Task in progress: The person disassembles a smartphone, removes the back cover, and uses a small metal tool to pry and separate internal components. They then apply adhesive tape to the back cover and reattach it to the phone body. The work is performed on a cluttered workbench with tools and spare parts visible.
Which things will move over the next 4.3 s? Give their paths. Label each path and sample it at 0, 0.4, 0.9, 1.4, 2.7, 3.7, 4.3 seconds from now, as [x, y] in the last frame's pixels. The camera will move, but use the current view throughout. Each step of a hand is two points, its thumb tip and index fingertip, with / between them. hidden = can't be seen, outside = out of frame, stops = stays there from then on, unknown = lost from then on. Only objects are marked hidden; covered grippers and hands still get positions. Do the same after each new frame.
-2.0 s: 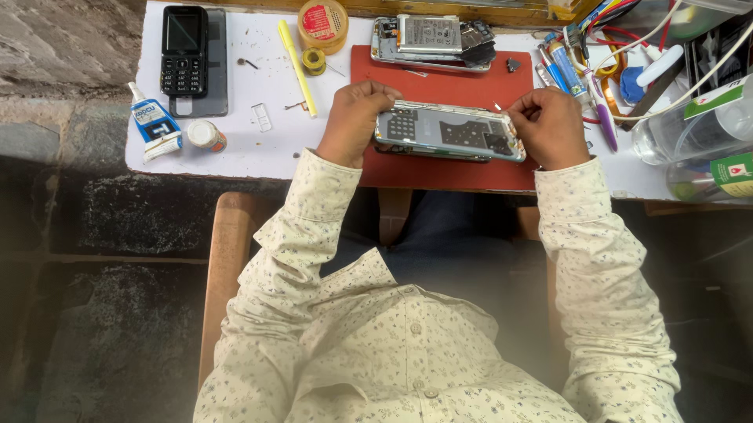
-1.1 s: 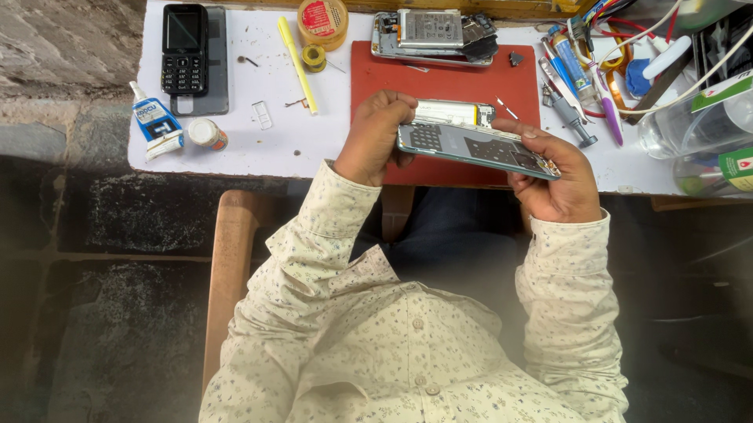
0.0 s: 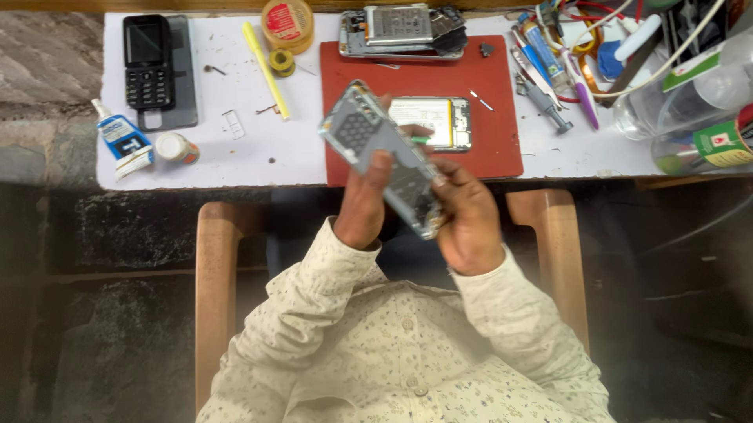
grey smartphone back cover: [384, 159] [346, 178] [307, 191] [236, 203] [349, 196] [357, 197] [369, 197]
small thin metal pry tool: [388, 66] [388, 66] [388, 66] [388, 66] [388, 66] [387, 71] [453, 138]
left hand: [381, 158]/[382, 102] [298, 145]/[368, 133] [252, 164]/[324, 140] [168, 188]/[245, 147] [309, 165]/[362, 146] [318, 165]/[367, 157] [343, 172]/[381, 156]
right hand: [439, 180]/[433, 163] [499, 110]/[506, 104] [538, 112]/[530, 101] [522, 98]/[528, 91] [406, 63]/[409, 68] [398, 69]/[400, 68] [462, 132]/[470, 122]

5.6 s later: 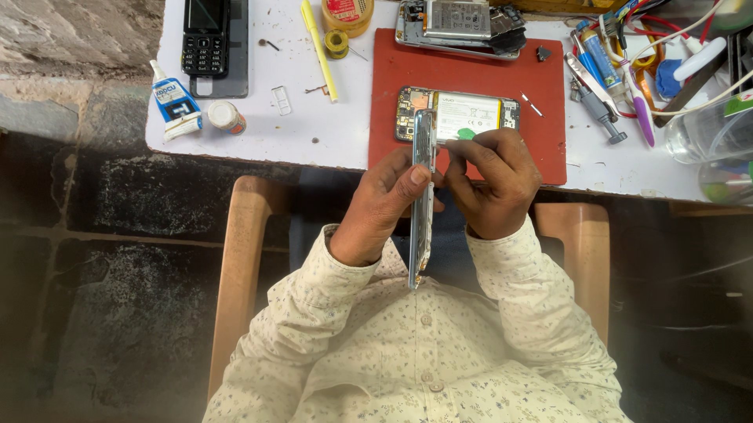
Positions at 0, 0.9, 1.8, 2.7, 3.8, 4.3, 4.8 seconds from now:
small thin metal pry tool: [441, 145] [443, 147] [450, 144] [442, 160] [443, 164] [441, 173] [442, 174]
right hand: [456, 156]/[453, 140] [453, 156]/[456, 147] [461, 154]/[457, 147] [453, 166]/[454, 158] [457, 171]/[454, 163] [456, 175]/[455, 168] [456, 176]/[454, 170]

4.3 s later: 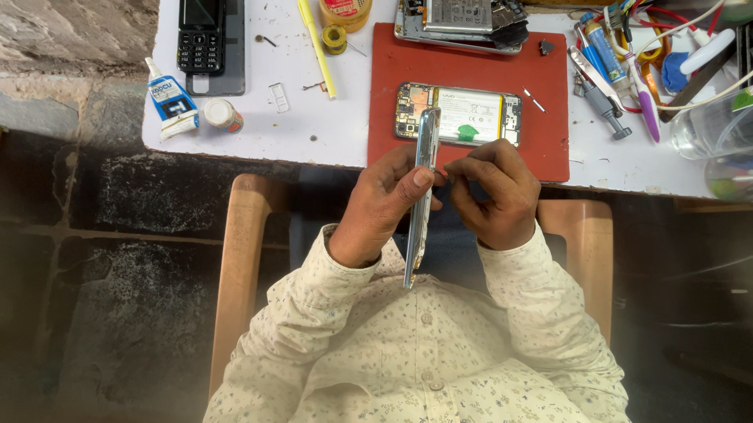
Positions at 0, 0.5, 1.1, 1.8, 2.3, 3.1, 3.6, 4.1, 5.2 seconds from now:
left hand: [423, 172]/[439, 159] [426, 174]/[439, 161] [421, 172]/[435, 159] [425, 168]/[437, 163] [425, 169]/[437, 158] [425, 170]/[437, 163] [424, 170]/[431, 145] stops
right hand: [457, 173]/[455, 165] [457, 174]/[455, 167] [454, 176]/[452, 167] [450, 180]/[447, 168] [451, 182]/[448, 171] [452, 193]/[447, 180] [452, 186]/[453, 173] stops

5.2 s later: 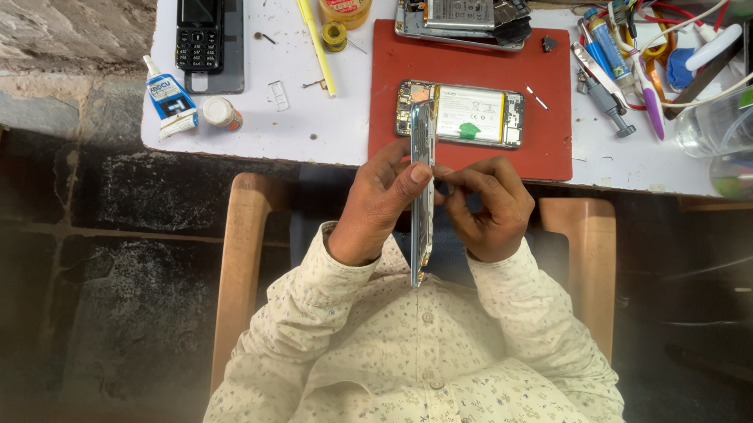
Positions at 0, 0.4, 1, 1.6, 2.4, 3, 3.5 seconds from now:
grey smartphone back cover: [422, 193] [424, 193] [421, 192] [420, 193] [396, 188] [340, 191] [362, 203]
left hand: [420, 168]/[433, 147] [426, 170]/[434, 146] [423, 169]/[431, 147] [423, 169]/[432, 148] [380, 159]/[405, 136] [332, 177]/[348, 141] [353, 186]/[370, 160]
right hand: [451, 183]/[454, 172] [453, 181]/[452, 171] [450, 180]/[449, 170] [451, 185]/[449, 175] [500, 158]/[500, 153] [589, 107]/[596, 105] [569, 106]/[580, 102]

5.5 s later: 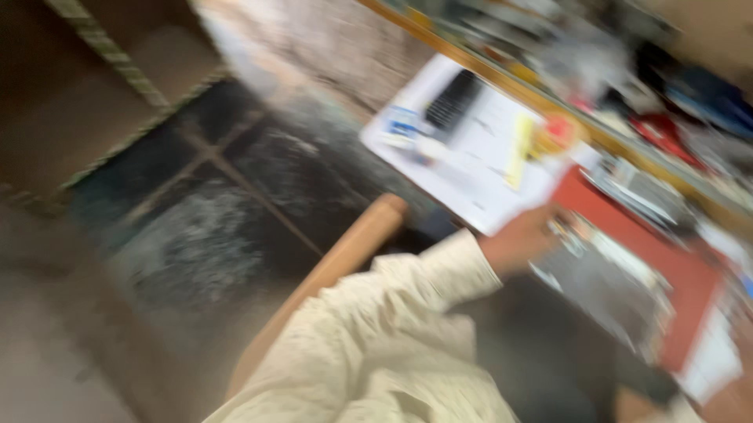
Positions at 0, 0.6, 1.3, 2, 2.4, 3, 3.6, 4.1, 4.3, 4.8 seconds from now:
grey smartphone back cover: [602, 282] [601, 282] [601, 286] [607, 287] [608, 287] [608, 286] [607, 289] [592, 310] [567, 331] [598, 309]
left hand: [577, 236]/[582, 221] [580, 236]/[586, 236] [584, 246]/[591, 241] [593, 252]/[596, 241] [594, 252]/[593, 246] [594, 246]/[592, 243] [597, 246]/[596, 248] [579, 268]/[579, 267] [552, 287]/[556, 289] [614, 250]/[615, 269]
right hand: [708, 310]/[718, 307] [606, 262]/[617, 258] [603, 261]/[613, 259] [599, 258]/[611, 258] [600, 259]/[615, 258] [615, 262]/[628, 260] [618, 264]/[624, 258] [602, 282]/[608, 279] [584, 309]/[589, 300] [623, 289]/[627, 286]

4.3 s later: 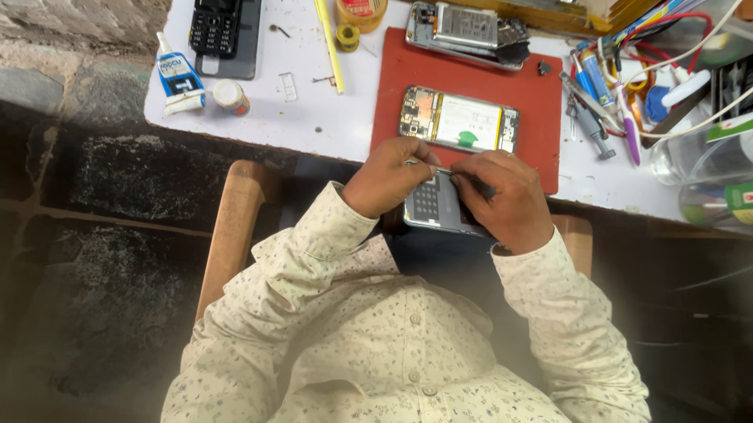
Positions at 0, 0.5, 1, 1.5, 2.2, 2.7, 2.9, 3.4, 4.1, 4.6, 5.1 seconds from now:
grey smartphone back cover: [456, 202] [471, 170] [466, 173] [463, 178] stops
left hand: [430, 169]/[435, 167] [462, 106]/[471, 123] [450, 121]/[458, 128] [450, 129]/[457, 136] [450, 142]/[454, 138] [452, 141]/[452, 136] [451, 141]/[451, 135] [449, 143]/[449, 137] [440, 133]/[447, 137] [446, 145]/[448, 140] [449, 143]/[451, 139]
right hand: [459, 177]/[459, 167] [481, 142]/[483, 136] [481, 147]/[485, 140] [478, 155]/[483, 151] [485, 153]/[486, 154] [478, 148]/[482, 145] [475, 148]/[480, 145] [471, 148]/[476, 143] [469, 150]/[474, 143] [471, 147]/[479, 143] [478, 161]/[482, 150]

